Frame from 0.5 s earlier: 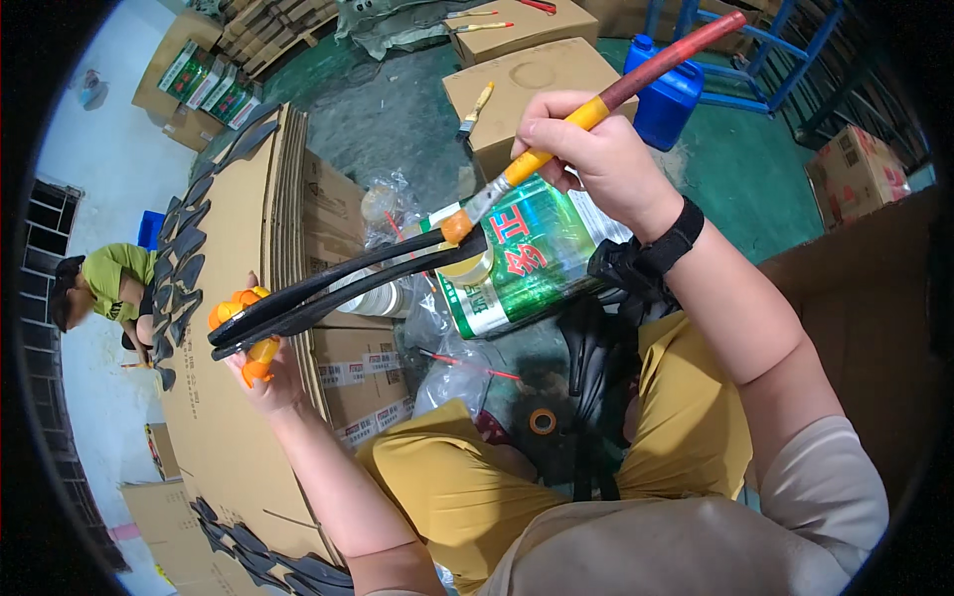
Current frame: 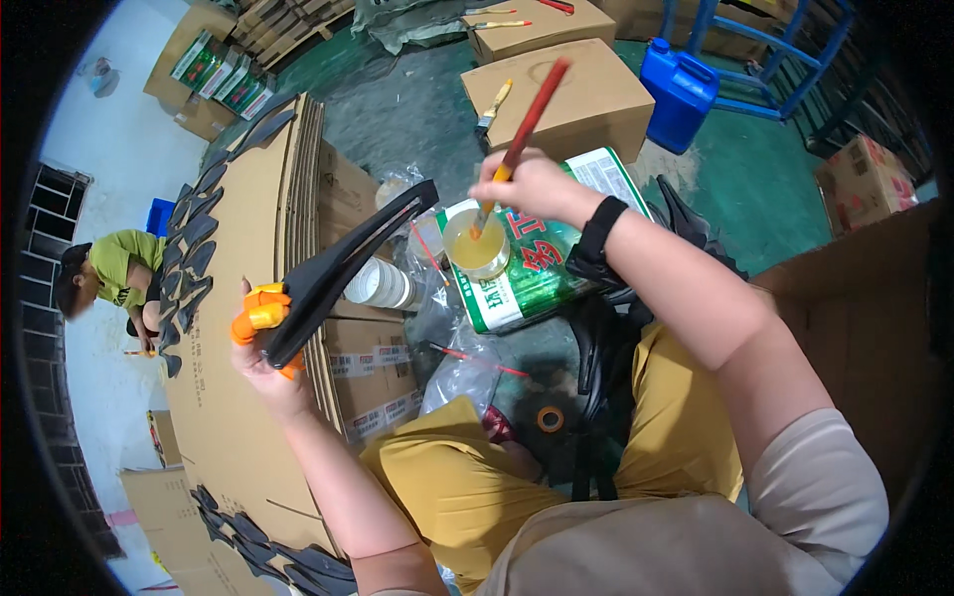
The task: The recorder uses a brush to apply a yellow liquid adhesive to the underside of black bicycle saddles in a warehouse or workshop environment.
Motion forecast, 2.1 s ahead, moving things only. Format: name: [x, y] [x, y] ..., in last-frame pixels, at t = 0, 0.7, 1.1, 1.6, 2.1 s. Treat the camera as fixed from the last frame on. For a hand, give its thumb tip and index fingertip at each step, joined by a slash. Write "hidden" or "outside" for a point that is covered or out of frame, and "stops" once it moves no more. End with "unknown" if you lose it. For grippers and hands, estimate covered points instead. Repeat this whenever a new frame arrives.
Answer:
black bicycle saddle padding pieces: [328, 277] [399, 290] [413, 290] [421, 291] [412, 287]
brush with red and yellow handle: [516, 152] [519, 109] [564, 101] [566, 109] [598, 93]
left hand: [294, 323]/[278, 309] [387, 349]/[384, 337] [404, 352]/[399, 341] [409, 353]/[408, 341] [398, 357]/[386, 348]
right hand: [475, 195]/[493, 189] [498, 104]/[493, 128] [534, 107]/[530, 121] [537, 104]/[538, 123] [563, 103]/[561, 117]

